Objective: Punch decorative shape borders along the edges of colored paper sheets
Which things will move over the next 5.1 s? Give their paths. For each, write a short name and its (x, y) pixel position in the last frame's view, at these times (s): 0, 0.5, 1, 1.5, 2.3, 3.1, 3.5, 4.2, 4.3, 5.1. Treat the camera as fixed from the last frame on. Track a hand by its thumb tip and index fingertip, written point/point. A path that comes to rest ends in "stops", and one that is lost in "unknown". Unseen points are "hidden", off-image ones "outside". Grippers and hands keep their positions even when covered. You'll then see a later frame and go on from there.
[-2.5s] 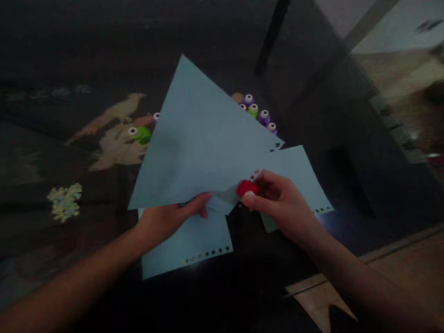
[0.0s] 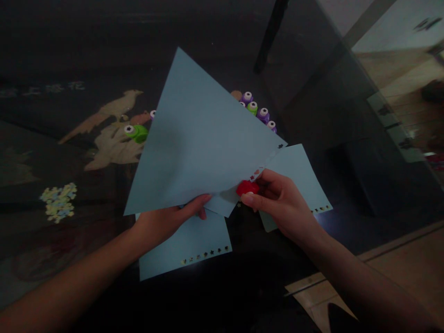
light blue punched paper sheet: (200, 143) (201, 145) (196, 149) (193, 153) (190, 154) (189, 151) (185, 150) (187, 149) (192, 154) (180, 151)
red craft punch: (247, 190) (246, 189) (248, 190) (247, 192) (245, 192) (248, 194) (241, 195) (243, 194) (241, 196) (258, 178)
left hand: (205, 197)/(197, 220) (206, 200)/(199, 220) (207, 203)/(201, 221) (210, 202)/(201, 217) (207, 201)/(204, 215) (211, 210)/(204, 223) (206, 199)/(202, 207) (206, 197)/(204, 201) (207, 199)/(206, 205) (206, 193)/(204, 215)
right hand: (238, 199)/(247, 192) (238, 197)/(245, 190) (238, 198)/(244, 193) (237, 202)/(242, 192) (237, 205)/(240, 192) (238, 204)/(243, 194) (233, 214)/(236, 196) (234, 210)/(236, 192) (234, 211)/(234, 193) (253, 185)/(250, 169)

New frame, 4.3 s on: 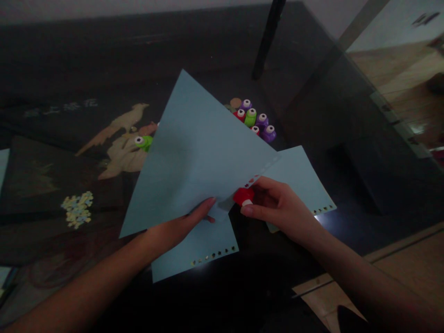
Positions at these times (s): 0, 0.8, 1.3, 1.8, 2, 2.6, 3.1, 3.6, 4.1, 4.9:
light blue punched paper sheet: (197, 160) (185, 157) (189, 160) (188, 157) (182, 154) (179, 148) (183, 150) (191, 155) (197, 158) (210, 157)
red craft punch: (243, 197) (259, 180) (261, 178) (269, 172) (288, 150) (274, 117) stops
left hand: (212, 202)/(211, 209) (211, 196)/(210, 217) (208, 194)/(207, 219) (205, 186)/(204, 211) (204, 185)/(203, 212) (199, 188)/(192, 219) (201, 187)/(195, 212) (206, 205)/(196, 231) (210, 208)/(198, 236) (205, 197)/(199, 197)
right hand: (239, 212)/(238, 195) (255, 187)/(252, 172) (267, 175)/(254, 169) (267, 181)/(259, 160) (280, 156)/(275, 139) (273, 115)/(274, 109) (278, 121)/(275, 111) (243, 202)/(248, 202) (241, 201)/(245, 203) (241, 207)/(243, 211)

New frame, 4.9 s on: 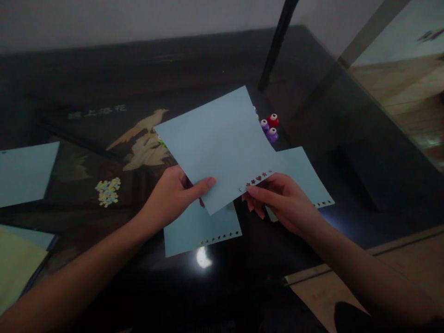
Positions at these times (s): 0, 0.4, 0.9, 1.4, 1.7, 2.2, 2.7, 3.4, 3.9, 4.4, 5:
light blue punched paper sheet: (221, 149) (223, 146) (232, 173) (233, 170) (233, 168) (239, 168) (236, 166) (234, 168) (233, 169) (237, 159) (381, 121)
left hand: (215, 181)/(209, 184) (216, 183)/(212, 183) (192, 185)/(178, 196) (216, 208)/(213, 207) (214, 203)/(213, 208) (221, 201)/(221, 209) (217, 201)/(218, 208) (218, 203)/(219, 209) (220, 203)/(221, 210) (215, 216)/(216, 229) (238, 189)/(239, 190)
right hand: (245, 189)/(246, 194) (244, 191)/(250, 203) (239, 194)/(247, 203) (219, 206)/(229, 206) (220, 204)/(228, 204) (225, 202)/(232, 202) (223, 206)/(226, 198) (221, 206)/(224, 199) (224, 208)/(233, 213) (232, 190)/(241, 201) (361, 163)/(375, 158)

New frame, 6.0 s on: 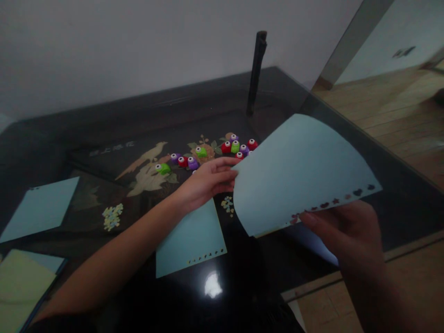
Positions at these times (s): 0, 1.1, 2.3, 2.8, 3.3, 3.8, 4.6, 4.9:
light blue punched paper sheet: (298, 174) (270, 195) (267, 197) (268, 197) (269, 197) (268, 198) (245, 209) (245, 209)
left hand: (236, 174)/(241, 165) (239, 182)/(244, 169) (237, 185)/(242, 176) (239, 185)/(242, 176) (244, 212)/(257, 200) (248, 219)/(261, 208) (159, 198)/(167, 192) (165, 213)/(167, 196)
right hand: (293, 215)/(293, 210) (302, 202)/(302, 200) (301, 206)/(300, 202) (301, 205)/(302, 201) (306, 202)/(304, 197) (303, 203)/(300, 195) (255, 187)/(253, 180) (209, 196)/(205, 186)

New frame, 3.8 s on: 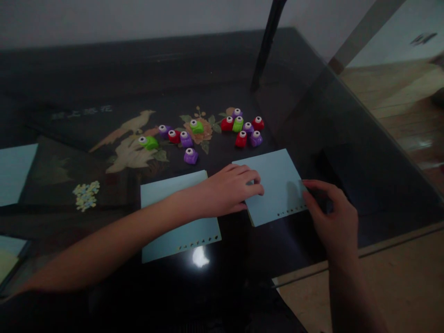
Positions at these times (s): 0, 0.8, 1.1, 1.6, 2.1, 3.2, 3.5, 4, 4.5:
light blue punched paper sheet: (272, 186) (259, 198) stops
light blue punched paper sheet: (180, 226) (180, 226) (180, 226) (180, 226) (173, 218) (163, 185) (180, 196) (222, 176) (252, 145)
left hand: (246, 206)/(261, 195) (143, 178)/(154, 172) (152, 194)/(154, 176) (162, 203)/(162, 181) (157, 200)/(156, 179) (140, 194)/(148, 192) (153, 200)/(158, 204) (164, 180)/(173, 184) (199, 159)/(193, 152)
right hand: (305, 193)/(303, 184) (263, 173)/(260, 166) (205, 179)/(200, 167) (204, 188)/(200, 171) (204, 180)/(200, 176) (194, 186)/(195, 169) (205, 196)/(206, 185) (240, 178)/(243, 176) (266, 159)/(271, 158)

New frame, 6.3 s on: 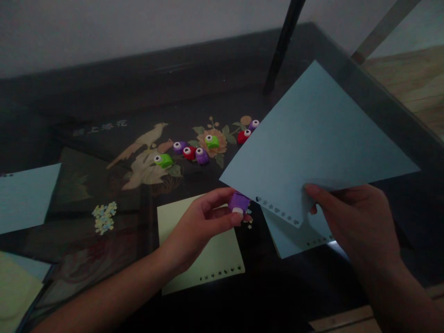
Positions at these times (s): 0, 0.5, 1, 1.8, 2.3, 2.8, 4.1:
light blue punched paper sheet: (312, 148) (308, 146) (307, 146) (294, 151) (292, 152) (293, 153) (296, 153)
left hand: (245, 216)/(242, 197) (247, 218)/(240, 204) (251, 220)/(241, 209) (248, 217)/(238, 210) stops
right hand: (302, 189)/(312, 205) (297, 191)/(308, 207) (295, 199)/(304, 205) (293, 197)/(304, 215) (293, 199)/(303, 217) (292, 199)/(304, 218) (294, 199)/(300, 206)

